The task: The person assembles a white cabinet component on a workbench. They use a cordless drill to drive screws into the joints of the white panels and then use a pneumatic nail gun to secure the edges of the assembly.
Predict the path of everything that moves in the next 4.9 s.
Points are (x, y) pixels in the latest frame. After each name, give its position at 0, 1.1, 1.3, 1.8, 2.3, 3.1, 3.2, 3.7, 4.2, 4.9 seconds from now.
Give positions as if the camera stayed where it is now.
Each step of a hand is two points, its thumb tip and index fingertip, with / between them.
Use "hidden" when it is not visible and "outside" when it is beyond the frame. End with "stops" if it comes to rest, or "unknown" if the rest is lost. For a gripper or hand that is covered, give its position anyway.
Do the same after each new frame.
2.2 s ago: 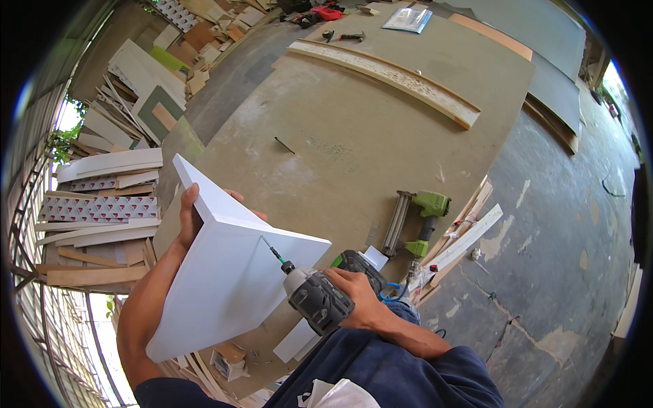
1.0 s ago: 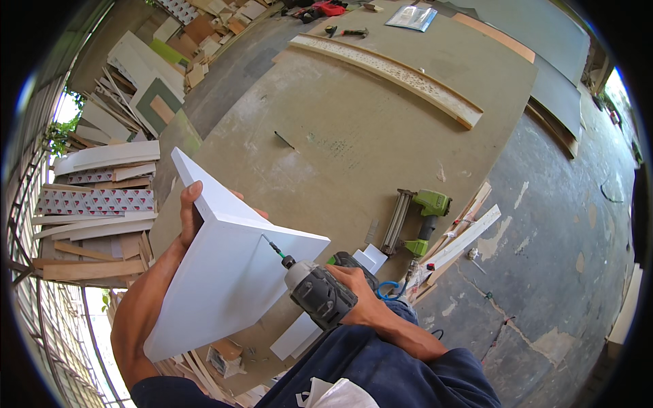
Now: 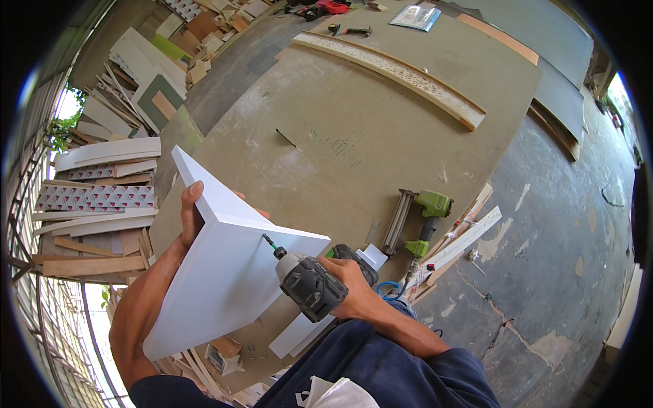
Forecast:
black and green cordless drill: (312, 286) (311, 276) (321, 277) (361, 291) (379, 287) (353, 297) (349, 302) (341, 316) (338, 355) (350, 349)
small metal screw: hidden hidden hidden hidden hidden hidden hidden hidden (239, 344) (256, 313)
left hand: (194, 183)/(246, 199) (200, 178)/(242, 193) (203, 171)/(231, 183) (201, 174)/(218, 188) (158, 224)/(152, 210) (256, 350)/(253, 348) (256, 347)/(254, 345) (245, 347)/(244, 346) (247, 350)/(242, 335) (254, 314)/(263, 314)
right hand: (311, 293)/(308, 271) (314, 286)/(311, 262) (321, 291)/(317, 264) (358, 306)/(354, 285) (374, 304)/(370, 292) (348, 313)/(350, 303) (346, 315)/(347, 310) (344, 331)/(338, 311) (324, 357)/(320, 335) (337, 356)/(336, 331)

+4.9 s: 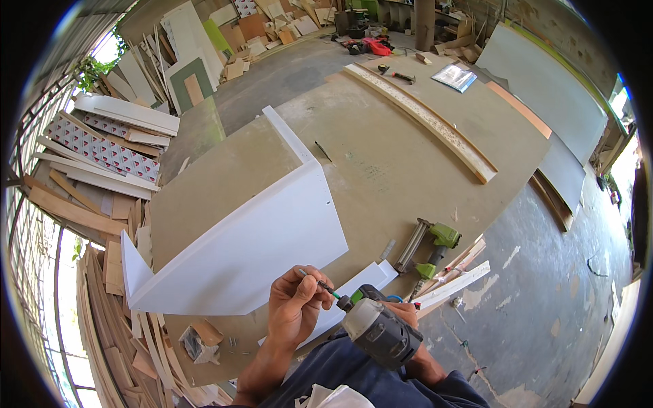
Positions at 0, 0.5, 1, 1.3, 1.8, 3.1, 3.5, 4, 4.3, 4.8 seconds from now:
black and green cordless drill: (381, 331) (383, 327) (395, 318) (396, 290) (376, 271) stops
small metal screw: (309, 277) (319, 272) (331, 249) (339, 214) (324, 193) (323, 193) (323, 191) (323, 193) (326, 195) (321, 192)
left hand: (307, 278)/(316, 280) (317, 272)/(327, 273) (292, 294)/(311, 282) (264, 168)/(279, 153) (323, 167)/(320, 180) (326, 171)/(322, 184) (316, 204)/(325, 200) (327, 207)/(332, 203) (326, 206)/(332, 203) (301, 196)/(333, 194)
right hand: (368, 337)/(368, 314) (371, 332)/(371, 310) (381, 327)/(380, 296) (374, 306)/(379, 270) (354, 286)/(361, 247) (353, 292)/(359, 246) (353, 290)/(357, 249) (354, 292)/(360, 255) (353, 291)/(360, 257) (352, 290)/(357, 247)

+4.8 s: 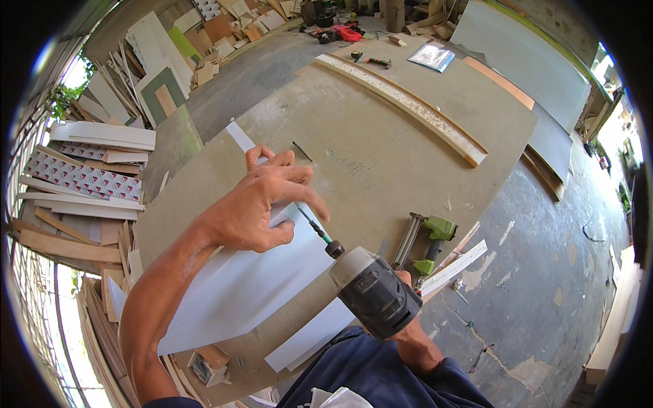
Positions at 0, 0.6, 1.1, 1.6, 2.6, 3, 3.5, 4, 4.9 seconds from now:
black and green cordless drill: (374, 292) (366, 283) (361, 278) (358, 278) (403, 207) (400, 191) (380, 188) (386, 189) (386, 189)
narrow white board strip: (319, 326) (319, 326) (319, 326) (319, 326) (319, 326) (319, 326) (319, 326) (319, 326) (312, 314)
left hand: (282, 226)/(318, 219) (276, 227)/(324, 189) (276, 227)/(324, 189) (282, 225)/(321, 190) (294, 190)/(294, 150) (251, 215)/(244, 187) (240, 264)/(219, 251) (240, 265)/(220, 239) (234, 264)/(220, 242)
right hand: (351, 317)/(351, 271) (343, 308)/(344, 265) (338, 300)/(339, 258) (334, 293)/(335, 250) (399, 187)/(401, 182) (394, 175)/(395, 168) (374, 177)/(376, 166) (389, 232)/(394, 217) (342, 285)/(311, 269)

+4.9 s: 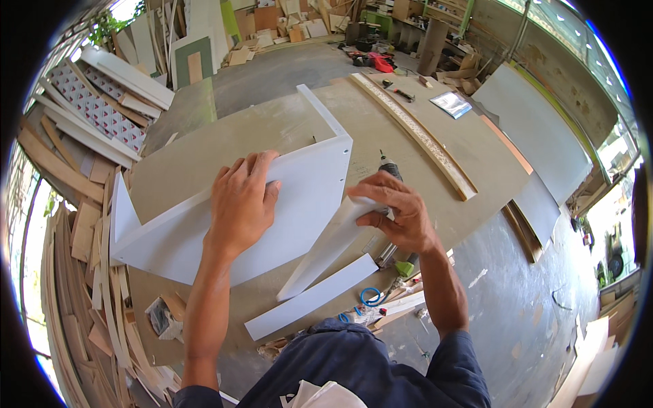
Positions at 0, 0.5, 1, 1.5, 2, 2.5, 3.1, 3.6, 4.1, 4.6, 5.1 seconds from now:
green pneumatic nail gun: (400, 260) (400, 260) (400, 260) (400, 260) (400, 260) (400, 260) (400, 260) (400, 260) (400, 260) (400, 260) (420, 248)
narrow white board strip: (329, 243) (346, 203) (327, 184) (321, 182) (318, 179) (316, 186) (313, 186) (313, 190) (313, 192) (339, 181) (340, 184)
left hand: (275, 182)/(275, 157) (310, 166)/(337, 115) (312, 181)/(357, 144) (328, 150)/(342, 140) (327, 138)/(337, 132) (331, 141)/(338, 135) (331, 138)/(339, 134) (335, 142)/(342, 137) (336, 144)/(341, 138) (338, 143)/(344, 138) (340, 145)/(349, 139)
right hand: (360, 223)/(349, 193) (351, 176)/(344, 153) (312, 220)/(347, 190) (311, 233)/(333, 210) (310, 231)/(335, 210) (313, 246)/(335, 229) (311, 248)/(333, 230) (315, 255)/(333, 239) (313, 255)/(333, 239) (401, 258)/(420, 260) (406, 262)/(412, 260)

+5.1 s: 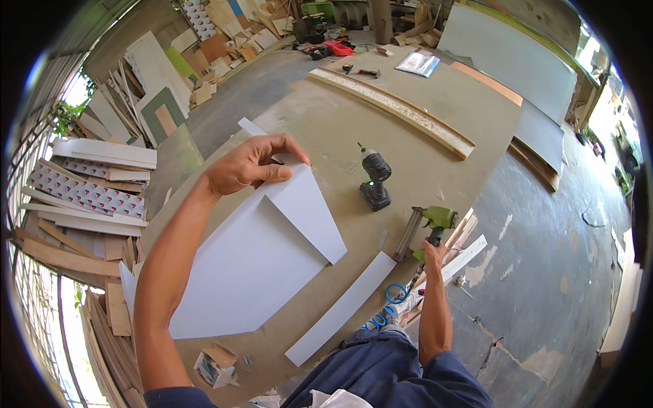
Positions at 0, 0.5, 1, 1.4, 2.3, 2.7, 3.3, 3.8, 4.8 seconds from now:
green pneumatic nail gun: (431, 227) (434, 251) (379, 233) (366, 225) (364, 231) (347, 240) (364, 245) (429, 229) (430, 232)
narrow white board strip: (309, 213) (308, 214) (303, 206) (295, 203) (292, 203) (294, 189) (295, 203) (308, 217) (308, 217)
left hand: (294, 175)/(302, 162) (294, 177)/(303, 163) (293, 174)/(299, 163) (293, 175)/(300, 164) (292, 175)/(301, 162) (291, 174)/(299, 160) (288, 175)/(295, 163) (285, 190)/(281, 150) (247, 221)/(228, 190)
right hand: (422, 243)/(429, 239) (426, 271)/(427, 246) (365, 269)/(367, 270) (354, 263)/(349, 249) (353, 271)/(351, 266) (337, 278)/(342, 284) (358, 277)/(359, 279) (429, 235)/(424, 228) (389, 275)/(377, 257)

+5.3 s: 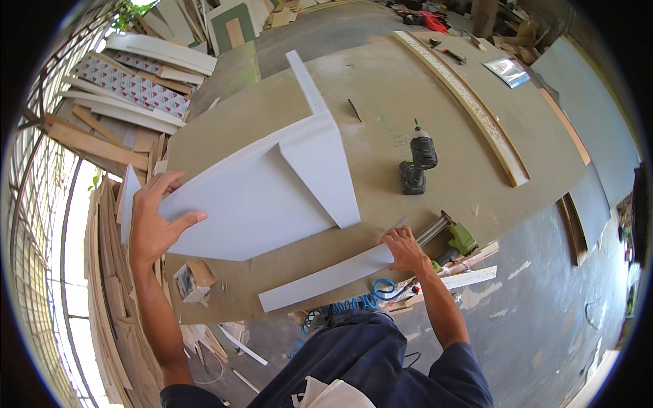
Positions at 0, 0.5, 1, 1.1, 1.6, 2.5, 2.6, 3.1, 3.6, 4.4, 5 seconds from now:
narrow white board strip: (330, 277) (250, 282) (164, 275) (147, 272) (125, 258) (110, 256) (108, 257) (98, 255) (105, 252) (103, 251) (119, 247)
left hand: (199, 216)/(182, 174) (193, 214)/(173, 184) (158, 241)/(143, 211) (156, 243)/(139, 207) (137, 239)/(137, 215) (146, 239)/(133, 233) (145, 237)/(132, 231) (141, 242)/(130, 235) (138, 239)/(133, 238) stops
right hand: (393, 263)/(384, 242) (360, 259)/(359, 221) (212, 258)/(207, 231) (191, 253)/(186, 227) (157, 240)/(145, 220) (250, 266)/(271, 251) (253, 264)/(275, 251) (259, 261)/(279, 252) (257, 258)/(275, 252) (253, 258)/(271, 252) (253, 262)/(277, 252)

